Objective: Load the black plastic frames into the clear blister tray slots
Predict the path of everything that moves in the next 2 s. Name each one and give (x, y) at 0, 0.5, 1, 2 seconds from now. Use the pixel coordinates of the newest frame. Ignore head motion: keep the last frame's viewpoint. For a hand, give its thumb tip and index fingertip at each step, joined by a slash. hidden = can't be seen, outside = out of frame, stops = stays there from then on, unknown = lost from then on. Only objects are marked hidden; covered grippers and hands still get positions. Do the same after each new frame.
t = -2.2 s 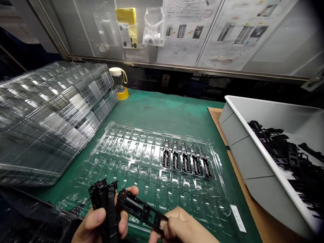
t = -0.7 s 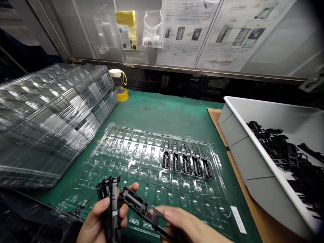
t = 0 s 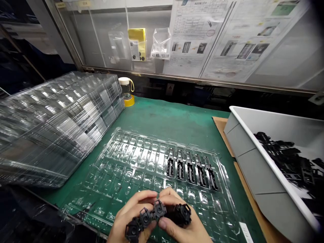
bunch of black plastic frames: (146, 219) (150, 220) (158, 209) (143, 159)
black plastic frame: (178, 214) (181, 217) (184, 200) (161, 161)
left hand: (157, 214)/(159, 211) (158, 221)/(156, 195) (141, 197)/(135, 183) (135, 165)/(140, 161)
right hand: (161, 220)/(155, 206) (164, 214)/(160, 208) (167, 205)/(167, 207) (150, 177)/(149, 161)

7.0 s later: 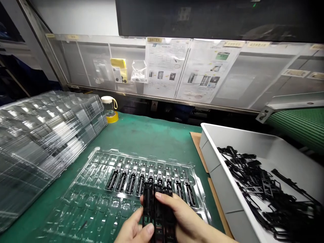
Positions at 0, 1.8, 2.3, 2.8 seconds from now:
bunch of black plastic frames: (158, 213) (161, 219) (161, 221) (145, 227)
right hand: (157, 191)/(148, 196) (152, 236)/(143, 220) (153, 239)/(141, 222) (144, 238)/(137, 206)

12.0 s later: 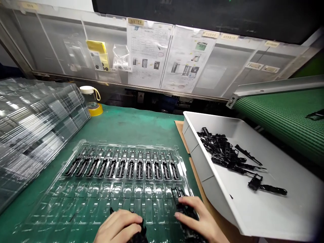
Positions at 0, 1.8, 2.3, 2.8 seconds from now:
black plastic frame: (184, 215) (180, 205) (180, 205) hidden
black plastic frame: hidden (146, 211) (149, 215) (152, 205)
right hand: (184, 218)/(179, 206) (146, 204)/(147, 206) (148, 208)/(141, 208) (156, 202)/(153, 198)

